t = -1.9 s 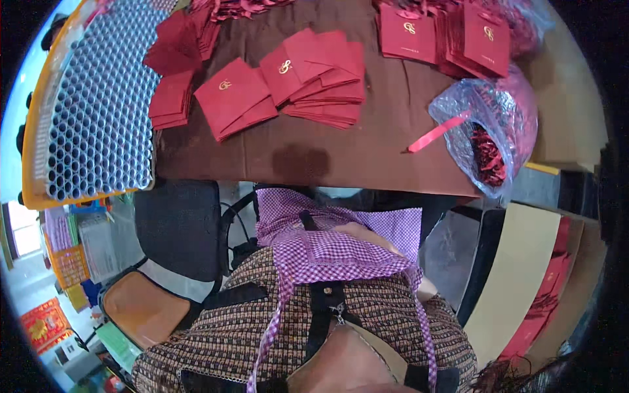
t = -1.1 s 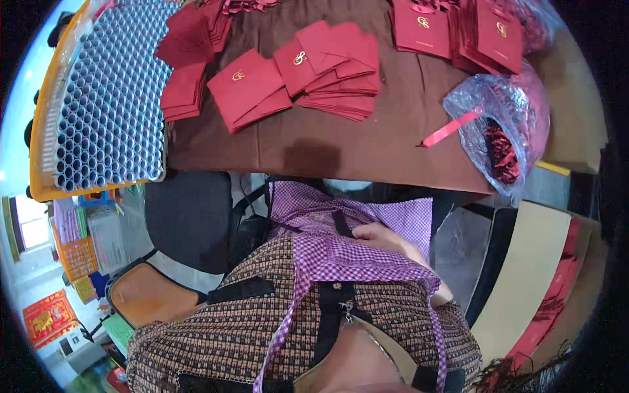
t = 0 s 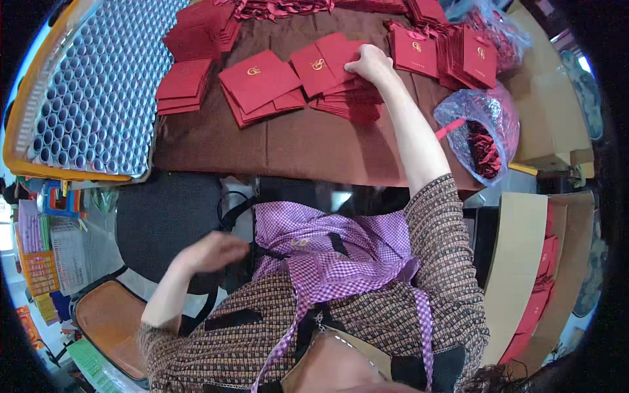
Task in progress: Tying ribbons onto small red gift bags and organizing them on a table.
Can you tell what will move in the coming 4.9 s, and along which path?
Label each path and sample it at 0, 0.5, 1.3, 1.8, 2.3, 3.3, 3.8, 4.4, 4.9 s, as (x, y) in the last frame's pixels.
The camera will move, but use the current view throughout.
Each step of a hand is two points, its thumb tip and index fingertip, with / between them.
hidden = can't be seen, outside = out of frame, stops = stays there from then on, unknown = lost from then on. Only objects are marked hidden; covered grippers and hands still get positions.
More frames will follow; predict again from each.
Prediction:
small red gift bag with gold logo: (325, 64) (446, 35) (444, 57) (354, 128) (360, 150) (360, 169) (358, 173) stops
red satin ribbon: (450, 129) (450, 129) (450, 129) (450, 129) (450, 129) (447, 132) (429, 148) stops
left hand: (243, 254)/(245, 252) (314, 75)/(316, 80) (321, 51)/(319, 56) (327, 100)/(332, 93) (341, 119)/(344, 103) (358, 139)/(354, 136) (357, 141)/(355, 136) (365, 146)/(357, 138) (367, 146)/(359, 138)
right hand: (347, 65)/(360, 55) (457, 62)/(456, 57) (449, 73)/(457, 67) (386, 163)/(381, 155) (402, 125)/(398, 117) (422, 150)/(423, 145) (389, 159)/(393, 151) (374, 159)/(378, 153) (378, 149)/(383, 150)

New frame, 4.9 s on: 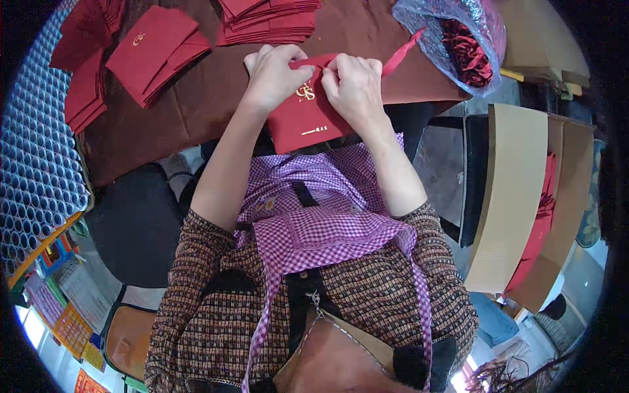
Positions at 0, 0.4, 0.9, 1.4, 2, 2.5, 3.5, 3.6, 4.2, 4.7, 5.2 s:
small red gift bag with gold logo: (307, 110) (307, 111) (305, 118) (319, 112) (319, 114) (319, 113) (311, 107) (311, 106) (316, 101) (308, 106) (305, 108)
red satin ribbon: (396, 59) (391, 58) (385, 66) (336, 87) (357, 98) (349, 90) (351, 88) (349, 85) (362, 75) (318, 79) (353, 94)
left hand: (312, 69)/(301, 61) (310, 69)/(303, 61) (309, 69)/(307, 66) (312, 71)/(309, 66) (316, 76)/(318, 68) (321, 78)/(320, 72) (288, 78)/(288, 63) (281, 81)/(285, 63) (276, 70)/(277, 68) (277, 68)/(279, 67) (284, 76)/(287, 66)
right hand: (327, 70)/(334, 70) (326, 68)/(335, 71) (321, 67)/(330, 71) (332, 44)/(336, 42) (322, 64)/(326, 61) (321, 32)/(321, 34) (338, 62)/(341, 60) (340, 58)/(342, 57) (393, 37)/(406, 42) (327, 78)/(326, 70) (309, 78)/(313, 74)

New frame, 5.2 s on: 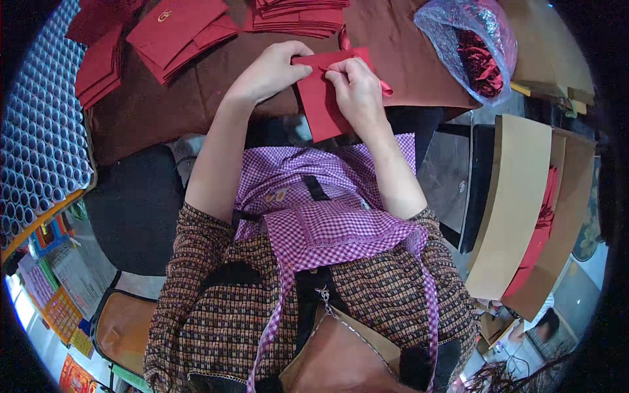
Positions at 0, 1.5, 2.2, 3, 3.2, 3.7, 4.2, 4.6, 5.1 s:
small red gift bag with gold logo: (324, 101) (336, 89) (341, 85) (339, 86) (326, 91) (338, 99) (337, 108) stops
red satin ribbon: (383, 87) (375, 76) (371, 67) (370, 65) (386, 65) (333, 74) (326, 72) (360, 97) (361, 104)
left hand: (307, 68)/(309, 59) (306, 65)/(307, 59) (305, 65)/(306, 59) (305, 65)/(306, 58) (305, 65)/(306, 57) (317, 67)/(314, 58) (327, 78)/(319, 64) (327, 81)/(328, 70) (327, 85)/(328, 73)
right hand: (331, 73)/(336, 69) (316, 70)/(325, 71) (315, 68)/(325, 70) (314, 65)/(322, 66) (327, 63)/(330, 51) (342, 65)/(340, 59) (345, 72)/(344, 68) (337, 61)/(336, 59) (340, 72)/(329, 64)

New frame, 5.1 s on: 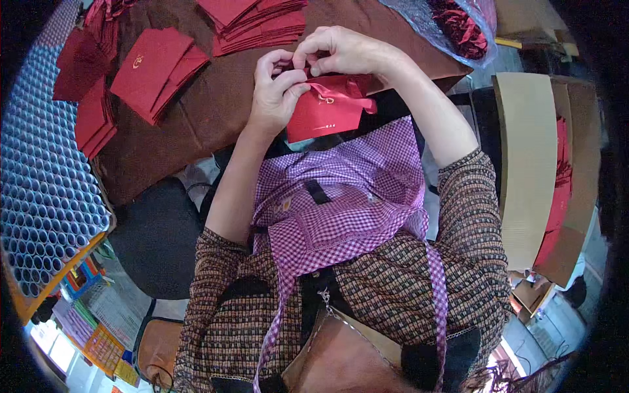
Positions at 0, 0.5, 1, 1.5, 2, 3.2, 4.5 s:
small red gift bag with gold logo: (327, 109) (326, 111) (329, 113) (323, 104) (321, 109) (344, 90) (323, 89)
red satin ribbon: (346, 98) (347, 103) (334, 111) (324, 95) (322, 84) (314, 48) hidden
left hand: (308, 88)/(305, 76) (305, 85)/(302, 75) (301, 87)/(304, 81) (290, 75)/(294, 66) (289, 82)/(293, 76) (311, 68)/(306, 49) (295, 66)/(294, 60)
right hand: (317, 72)/(304, 66) (310, 77)/(301, 73) (324, 28)/(318, 28) (354, 60)/(340, 60) (343, 38)/(325, 29) (374, 125)/(371, 92) outside

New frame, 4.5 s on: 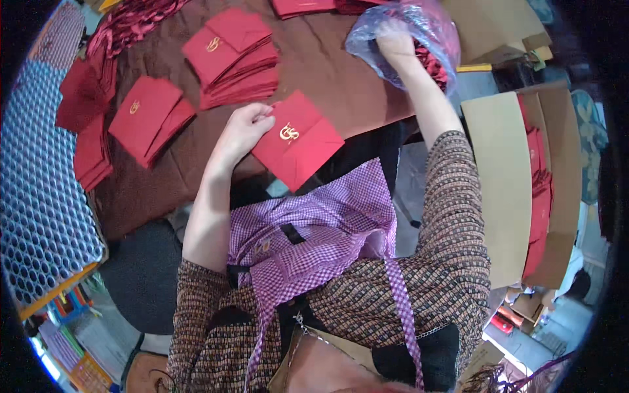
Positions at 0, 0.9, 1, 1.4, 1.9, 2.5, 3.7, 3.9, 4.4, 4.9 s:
small red gift bag with gold logo: (297, 140) (293, 144) (294, 144) (293, 143) (295, 157) (291, 159) (288, 161) stops
red satin ribbon: hidden hidden hidden hidden (366, 76) (360, 114) (335, 116) stops
left hand: (271, 120)/(271, 114) (266, 127)/(269, 121) (267, 127)/(270, 121) (266, 124)/(269, 120) (273, 122)/(274, 119) (282, 139)/(274, 125) (282, 134)/(279, 123) (281, 134)/(281, 123) stops
right hand: (381, 34)/(380, 30) (389, 25)/(389, 20) (390, 23)/(389, 19) (376, 55)/(375, 50) (316, 119)/(319, 117) (418, 110)/(404, 106) (306, 134)/(311, 137) (305, 136)/(313, 138) (300, 137)/(306, 136) (307, 134)/(311, 132)

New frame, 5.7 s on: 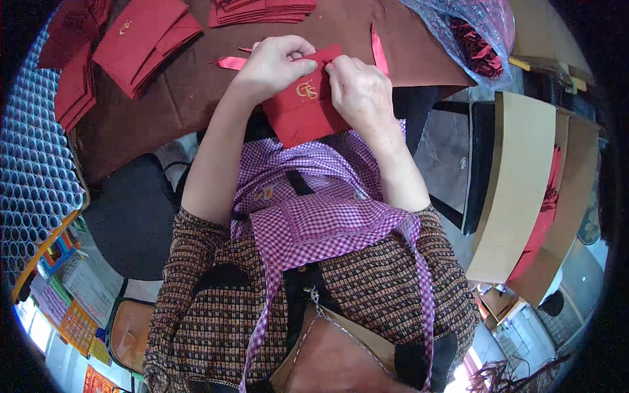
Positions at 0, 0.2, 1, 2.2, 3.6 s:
small red gift bag with gold logo: (307, 101) (306, 102) (304, 101) (314, 99) (327, 110)
red satin ribbon: (380, 56) (381, 57) (385, 63) (385, 38) (384, 42)
left hand: (312, 65)/(309, 54) (312, 65)/(311, 53) (310, 61)/(311, 52) (308, 65)/(312, 54) (311, 64)/(329, 59)
right hand: (330, 70)/(340, 72) (330, 69)/(340, 71) (325, 66)/(333, 72) (351, 60)/(355, 56) (366, 68)/(369, 62)

